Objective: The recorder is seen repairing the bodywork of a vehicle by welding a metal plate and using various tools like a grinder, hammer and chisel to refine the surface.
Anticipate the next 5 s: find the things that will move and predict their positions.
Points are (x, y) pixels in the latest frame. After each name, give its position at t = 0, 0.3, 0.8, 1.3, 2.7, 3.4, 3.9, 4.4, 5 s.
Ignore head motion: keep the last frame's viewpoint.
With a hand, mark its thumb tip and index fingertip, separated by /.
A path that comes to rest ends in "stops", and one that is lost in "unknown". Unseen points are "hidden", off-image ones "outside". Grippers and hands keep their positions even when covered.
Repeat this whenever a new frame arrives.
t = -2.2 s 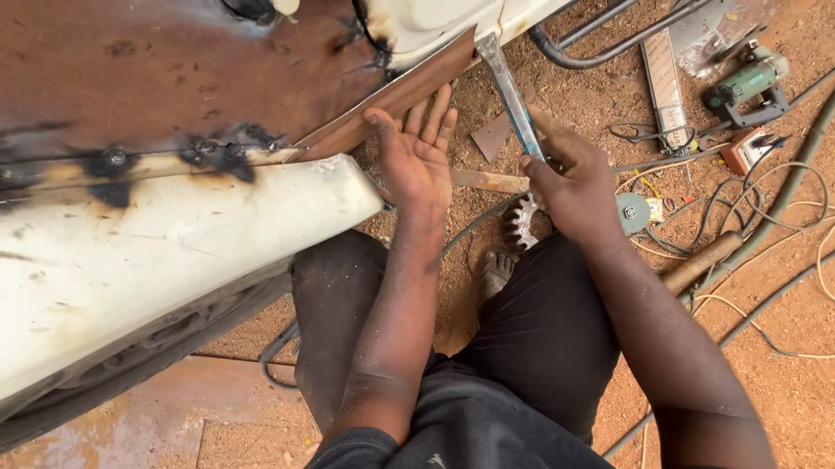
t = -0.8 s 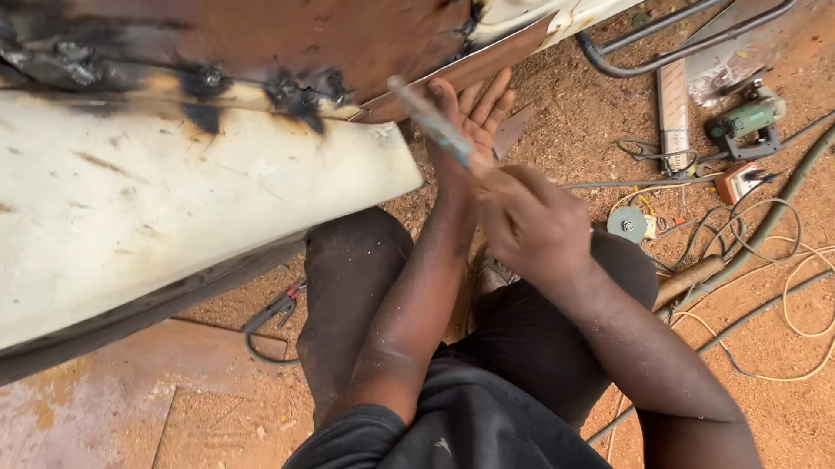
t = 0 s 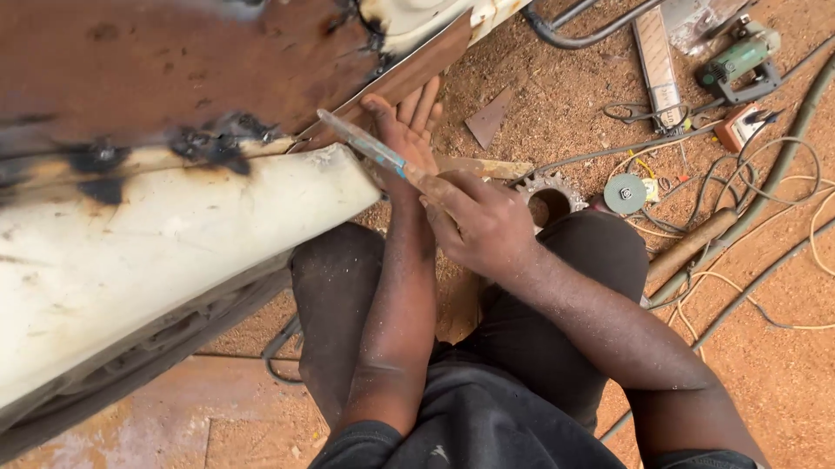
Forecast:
steel chisel with blue paint: (389, 159) (386, 157) (532, 83) (507, 83) (377, 157) (378, 145) (409, 139) (438, 129) (404, 138)
long brown sheet metal strip: (389, 86) (386, 84) (375, 84) (382, 75) (377, 81) (368, 86) (372, 83) (362, 72) (373, 71)
left hand: (366, 104)/(393, 75) (360, 108)/(387, 80) (357, 99)/(385, 75) (363, 93)/(386, 68) (358, 98)/(375, 72) (360, 99)/(373, 73) (360, 98)/(371, 78) (350, 94)/(360, 63) (363, 94)/(362, 60)
right hand: (429, 204)/(422, 177) (430, 203)/(427, 178) (517, 140)/(531, 99) (523, 125)/(527, 92) (428, 199)/(417, 171) (417, 190)/(411, 160) (438, 184)/(441, 152) (461, 179)/(465, 142) (437, 189)/(434, 159)

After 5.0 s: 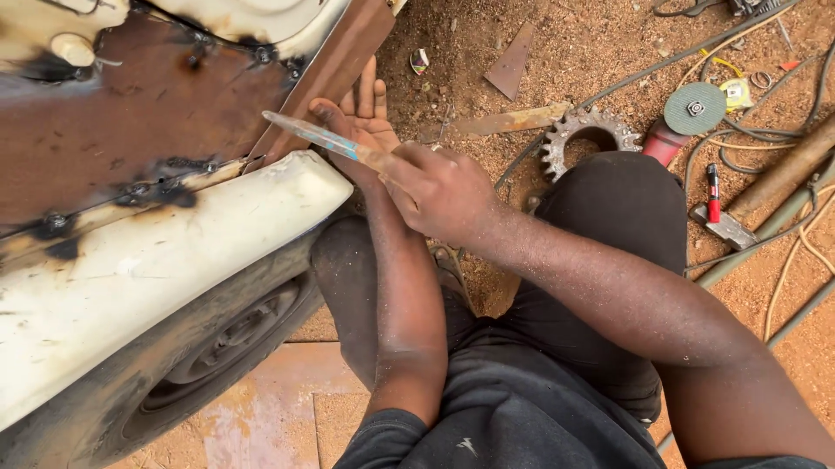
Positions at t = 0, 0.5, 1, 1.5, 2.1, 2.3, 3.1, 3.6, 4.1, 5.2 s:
steel chisel with blue paint: (339, 145) (337, 149) (337, 158) (338, 198) (317, 187) (315, 180) (386, 124) (424, 134) (386, 103) (330, 160)
long brown sheet metal strip: (324, 81) (331, 78) (330, 83) (363, 85) (391, 62) (381, 56) (328, 89) (305, 97) (294, 100) (353, 80)
left hand: (315, 107)/(316, 72) (312, 109)/(321, 73) (315, 108)/(325, 70) (327, 113)/(332, 93) (334, 105)/(330, 90) (327, 104)/(325, 88) (312, 117)/(332, 105) (317, 113)/(320, 82) (299, 114)/(321, 97) (313, 108)/(314, 95)
right hand: (390, 183)/(374, 156) (388, 188)/(367, 159) (388, 191)/(368, 163) (388, 229)/(370, 209) (362, 221)/(343, 203) (358, 216)/(344, 196) (402, 173)/(406, 138) (436, 147)/(428, 135) (415, 154)/(422, 115) (359, 203)/(354, 170)

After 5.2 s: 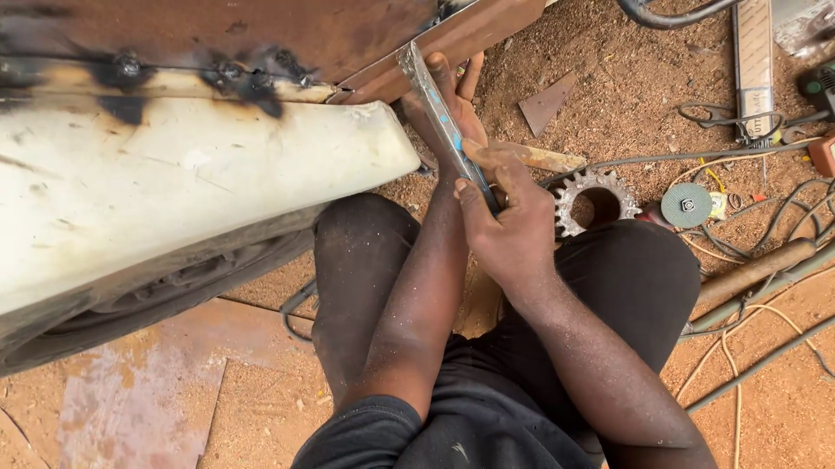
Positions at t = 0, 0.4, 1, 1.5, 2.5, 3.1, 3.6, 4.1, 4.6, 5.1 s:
steel chisel with blue paint: (447, 128) (443, 123) (428, 136) (439, 143) (443, 142) (440, 153) (460, 149) (392, 168) (422, 150) (417, 148)
long brown sheet metal strip: (441, 47) (404, 42) (390, 30) (347, 6) (407, 22) (422, 23) stops
left hand: (434, 63)/(424, 47) (433, 100)/(403, 48) (484, 125)/(463, 58) (463, 107)/(457, 50) (455, 100)/(461, 54) (412, 128)/(450, 140) (410, 116)/(419, 144) (388, 127)/(386, 153) (414, 115)/(414, 151) (386, 132)/(427, 159)
right hand: (461, 186)/(469, 149) (460, 181)/(466, 144) (443, 188)/(437, 154) (447, 134)/(463, 86) (455, 188)/(451, 151) (466, 182)/(457, 159) (517, 202)/(529, 188) (730, 302)/(740, 302) (654, 260)/(656, 267) (609, 213)/(611, 213)

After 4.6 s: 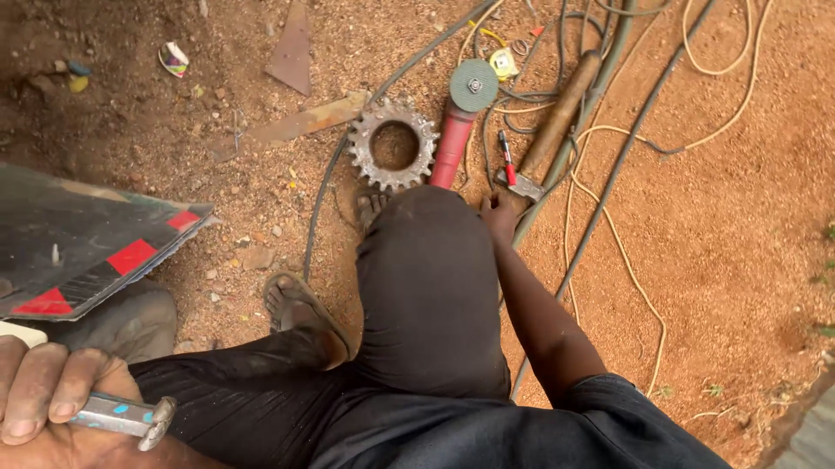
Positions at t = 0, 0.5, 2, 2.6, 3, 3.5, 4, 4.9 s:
steel chisel with blue paint: (33, 401) outside outside outside outside outside outside outside
red and black electrode holder with rod and cable: hidden hidden hidden hidden (183, 266) (217, 187) (229, 184) (90, 161)
left hand: outside/(10, 423) outside outside outside outside outside outside outside
right hand: (483, 197)/(490, 201) (396, 210)/(397, 208) (218, 354)/(219, 352) (199, 320)/(193, 321) (226, 200)/(232, 197) (211, 232)/(217, 189) (212, 207)/(221, 188) (86, 209)/(134, 201)

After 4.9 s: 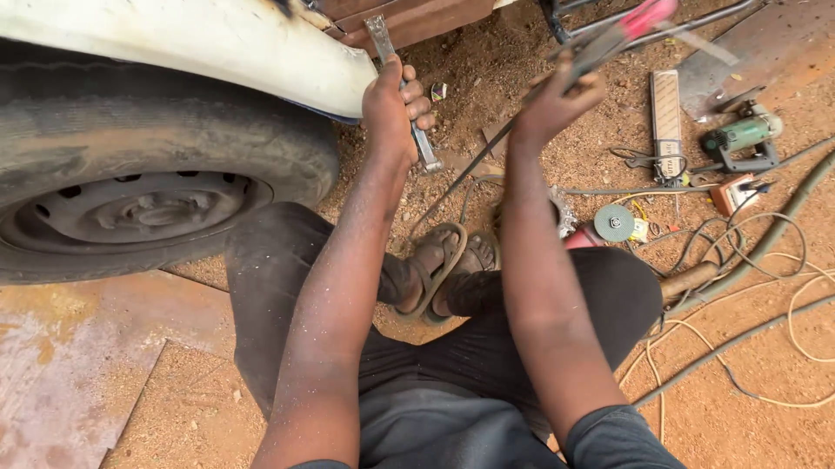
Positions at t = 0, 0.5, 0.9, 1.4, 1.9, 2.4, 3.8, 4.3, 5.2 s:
steel chisel with blue paint: (404, 94) (424, 103) (438, 98) (441, 96) (442, 96) (445, 96) stops
red and black electrode holder with rod and cable: (603, 47) (756, 156) (684, 201) (650, 130) (638, 141) (644, 137) (670, 101) (644, 134) (645, 127)
left hand: (390, 57)/(406, 75) (414, 68)/(430, 84) (427, 63)/(445, 82) (430, 61)/(447, 81) (432, 60)/(450, 82) (433, 59)/(451, 81) (435, 65)/(453, 86) stops
right hand: (569, 61)/(582, 72) (769, 165)/(763, 138) (646, 247)/(700, 167) (632, 183)/(682, 106) (619, 187)/(666, 116) (627, 176)/(672, 107) (635, 153)/(652, 95) (627, 185)/(665, 117) (623, 174)/(665, 109)

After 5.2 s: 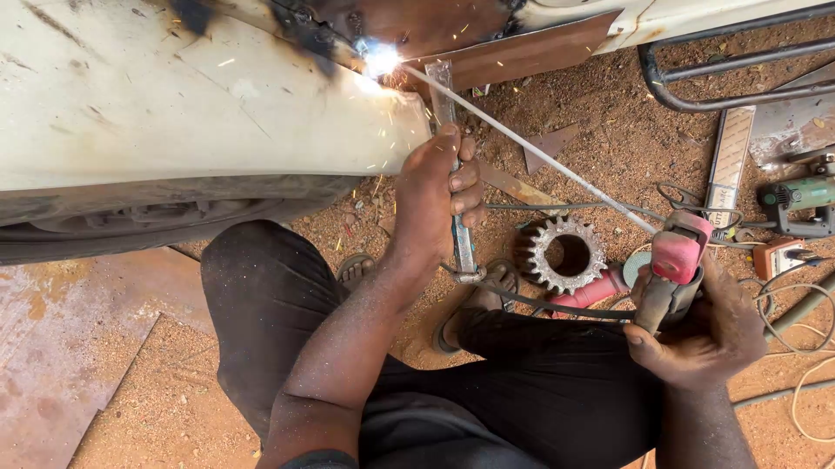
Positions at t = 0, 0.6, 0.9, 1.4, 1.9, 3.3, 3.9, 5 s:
red and black electrode holder with rod and cable: (673, 271) (672, 277) (670, 271) (711, 308) (670, 277) (747, 318) (749, 318) (822, 321)
right hand: (632, 325)/(704, 251) (633, 333)/(707, 261) (628, 327)/(704, 253) (650, 347)/(706, 275) (631, 330)/(707, 258) (662, 356)/(754, 288) (679, 362)/(754, 295) (831, 340)/(822, 294)

